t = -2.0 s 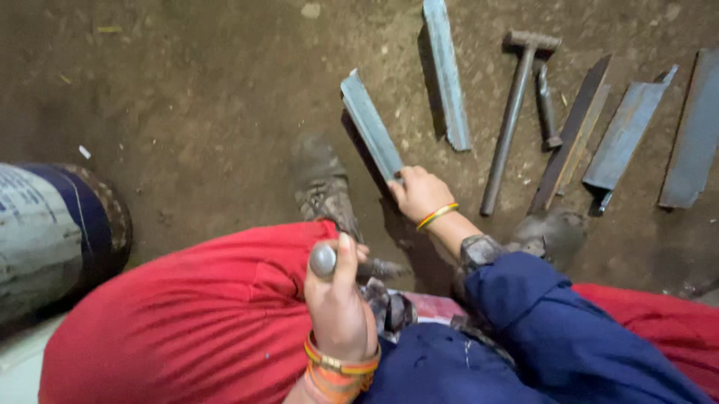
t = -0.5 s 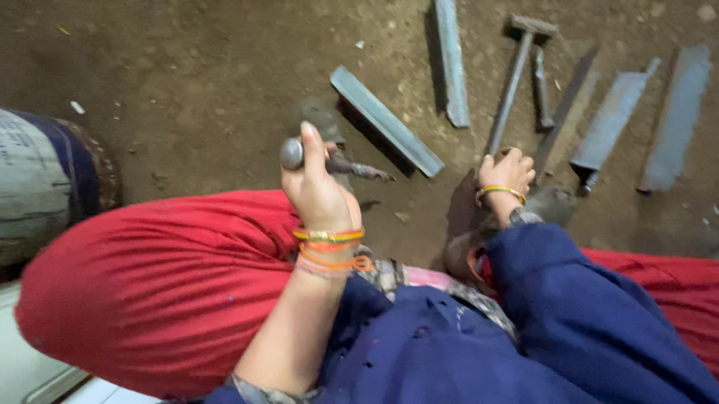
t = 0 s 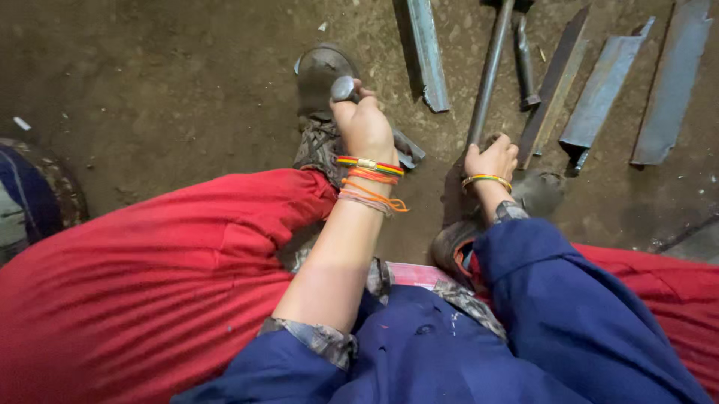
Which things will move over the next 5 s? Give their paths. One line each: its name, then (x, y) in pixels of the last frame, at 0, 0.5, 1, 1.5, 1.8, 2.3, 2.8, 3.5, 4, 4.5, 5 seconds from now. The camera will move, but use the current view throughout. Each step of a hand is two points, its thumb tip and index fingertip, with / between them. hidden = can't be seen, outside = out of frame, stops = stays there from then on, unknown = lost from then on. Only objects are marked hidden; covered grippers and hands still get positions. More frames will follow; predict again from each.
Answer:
steel chisel with round head: (376, 121) (373, 119) (391, 113) (391, 122) (399, 116) (411, 121) (421, 124) (395, 113) (409, 107) (399, 115) (404, 115)
metal-handled hammer: (486, 84) (481, 67) (581, 72) (590, 105) (554, 87) (465, 121) (452, 141) (511, 124) (485, 120) (570, 86) (512, 120)
left hand: (372, 98)/(355, 82) (364, 108)/(351, 97) (391, 98)/(381, 93) (391, 101)/(382, 93) (404, 106)/(397, 99) (416, 111)/(409, 100) (426, 113)/(414, 109) (399, 104)/(392, 95) (415, 107)/(410, 98) (404, 105)/(398, 97) (408, 109)/(401, 97)
right hand: (473, 147)/(499, 137) (472, 125)/(474, 121) (558, 129)/(561, 142) (581, 138)/(594, 140) (565, 119)/(594, 101) (527, 130)/(545, 102) (496, 144)/(518, 133) (538, 125)/(549, 139) (501, 127)/(522, 117) (572, 105)/(575, 113) (529, 122)/(555, 131)

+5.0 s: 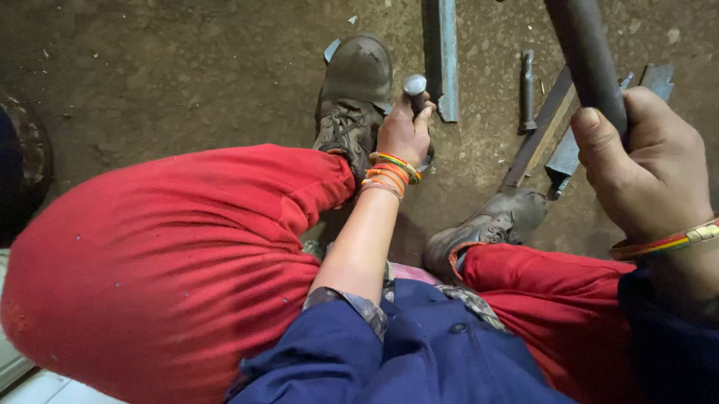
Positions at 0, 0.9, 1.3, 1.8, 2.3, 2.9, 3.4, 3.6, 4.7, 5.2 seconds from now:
steel chisel with round head: (421, 114) (417, 116) (436, 116) (423, 122) (425, 118) (433, 117) (435, 117) (442, 117) (426, 126) (431, 119)
metal-handled hammer: (598, 90) (638, 86) (533, 139) (633, 97) (606, 103) (571, 115) (537, 120) (547, 131) (573, 132) (588, 118)
left hand: (427, 109)/(421, 98) (422, 111)/(417, 101) (442, 118)/(434, 104) (428, 115)/(423, 106) (430, 113)/(423, 101) (439, 117)/(432, 104) (441, 116)/(430, 100) (447, 119)/(437, 103) (430, 122)/(425, 113) (438, 119)/(429, 102)
right hand: (577, 114)/(590, 130) (614, 108)/(616, 121) (521, 160)/(540, 156) (620, 115)/(616, 144) (592, 127)/(593, 147) (562, 142)/(569, 153) (530, 139)/(540, 147) (522, 151)/(544, 155) (564, 147)/(568, 172) (576, 135)/(580, 159)

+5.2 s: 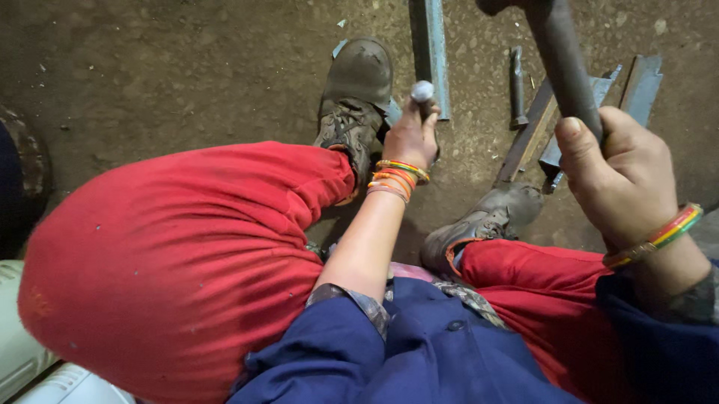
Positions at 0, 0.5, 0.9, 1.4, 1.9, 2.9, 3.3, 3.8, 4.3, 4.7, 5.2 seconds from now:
steel chisel with round head: (427, 117) (431, 129) (422, 120) (421, 124) (438, 120) (423, 124) (444, 124) (431, 126) (448, 123) (438, 129) (415, 118)
metal-handled hammer: (576, 107) (597, 95) (645, 81) (611, 94) (600, 106) (582, 116) (577, 133) (662, 95) (576, 141) (694, 86) (531, 128)
left hand: (434, 116)/(424, 100) (435, 126)/(423, 113) (426, 116)/(420, 104) (425, 115)/(421, 104) (445, 122)/(435, 109) (427, 122)/(422, 107) (448, 128)/(441, 106) (434, 125)/(429, 111) (453, 128)/(448, 112) (445, 128)/(434, 115) (395, 95)/(392, 94)
right hand: (566, 123)/(571, 147) (587, 118)/(592, 137) (632, 106)/(626, 137) (596, 124)/(595, 145) (569, 138)/(588, 141) (564, 138)/(570, 152) (548, 151)/(571, 158) (647, 119)/(636, 144) (541, 159)/(568, 168) (658, 128)/(642, 166) (511, 152)/(522, 160)

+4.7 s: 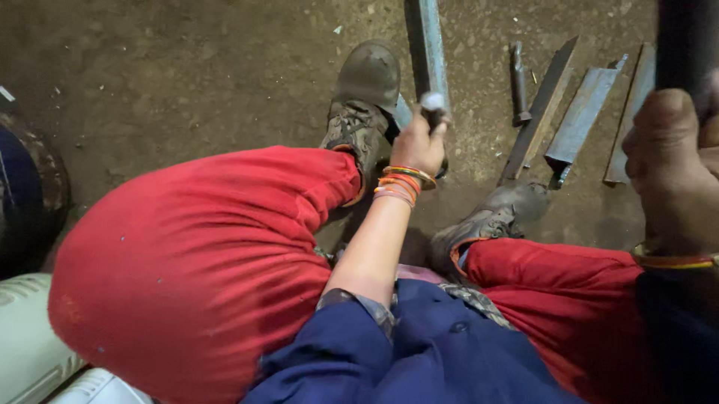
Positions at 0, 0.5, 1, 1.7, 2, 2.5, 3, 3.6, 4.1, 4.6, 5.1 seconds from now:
steel chisel with round head: (436, 125) (412, 115) (405, 109) (396, 109) (400, 104) (390, 107) (418, 106) (422, 105) (419, 110) (434, 106) (430, 106)
metal-handled hammer: (680, 73) (529, 119) (483, 141) (483, 141) (483, 141) (483, 141) (489, 122) (518, 130) outside outside outside
blue-grey angle iron piece: (400, 112) (400, 112) (421, 103) (388, 109) stops
left hand: (443, 123)/(432, 111) (391, 92)/(388, 91) (377, 82)/(377, 82) (379, 90)/(380, 89) (385, 86)/(381, 83) (384, 91)/(380, 84) (414, 92)/(412, 86) (423, 93)/(421, 92) (419, 92)/(419, 93) (440, 95)/(439, 92) (435, 92)/(435, 92)
right hand: (655, 116)/(640, 155) (511, 144)/(523, 153) (425, 164)/(423, 147) (471, 164)/(498, 140) (489, 175)/(519, 164) (524, 172)/(540, 167) (449, 163)/(474, 158) (503, 132)/(496, 143) (695, 94)/(703, 96) (676, 79)/(688, 69) (677, 47)/(709, 20)

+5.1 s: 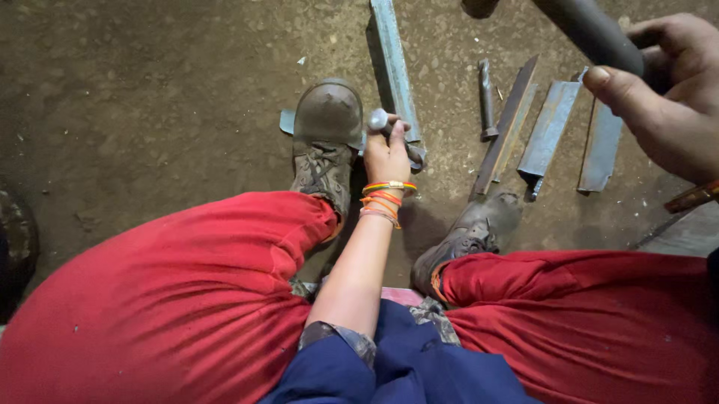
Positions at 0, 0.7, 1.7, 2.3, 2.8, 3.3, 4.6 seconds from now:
metal-handled hammer: (629, 58) (647, 63) (581, 100) (517, 93) (549, 81) (549, 95) (502, 116)
left hand: (398, 124)/(398, 123) (397, 126)/(396, 126) (395, 127)/(394, 129) (396, 131)/(393, 131) (392, 134)/(386, 133) (397, 134)/(394, 135) (393, 127)/(385, 128)
right hand: (601, 78)/(626, 52) (613, 68)/(634, 45) (541, 119)/(567, 69) (477, 114)/(487, 68) (508, 98)/(528, 52) (507, 109)/(530, 64) (484, 140)/(492, 91)

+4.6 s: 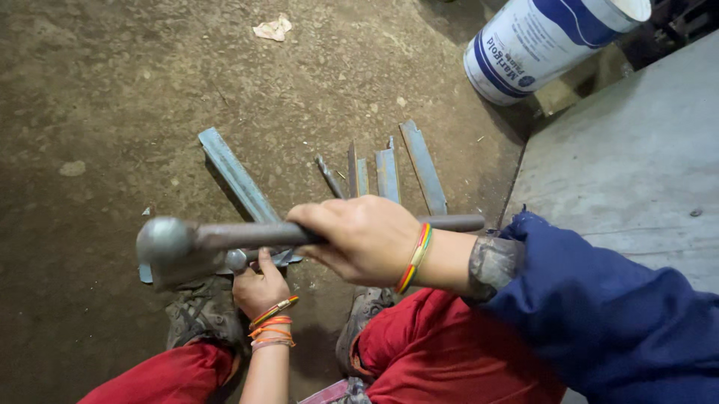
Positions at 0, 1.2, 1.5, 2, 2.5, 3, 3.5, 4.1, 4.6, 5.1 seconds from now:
steel chisel with round head: (258, 256) (275, 253) (274, 257) (275, 256) (270, 256) (273, 261) (266, 253) (277, 252) (272, 251) (278, 247)
metal-handled hammer: (315, 232) (341, 244) (339, 237) (347, 249) (353, 224) (357, 250) (347, 220) (360, 235) (359, 219) (348, 228)
left hand: (263, 249)/(258, 251) (277, 248)/(270, 250) (271, 249)/(268, 249) (278, 249)/(267, 248) (270, 248)/(267, 247) (281, 250)/(275, 248) (263, 249)/(259, 248) (277, 248)/(275, 247) (269, 245)/(267, 244) (279, 245)/(275, 243)
right hand: (304, 258)/(295, 220) (317, 267)/(313, 238) (312, 261)/(310, 228) (316, 271)/(316, 240) (336, 247)/(334, 212) (324, 275)/(321, 242) (326, 244)/(323, 206) (317, 259)/(325, 233) (337, 241)/(332, 206) (313, 252)/(321, 223)

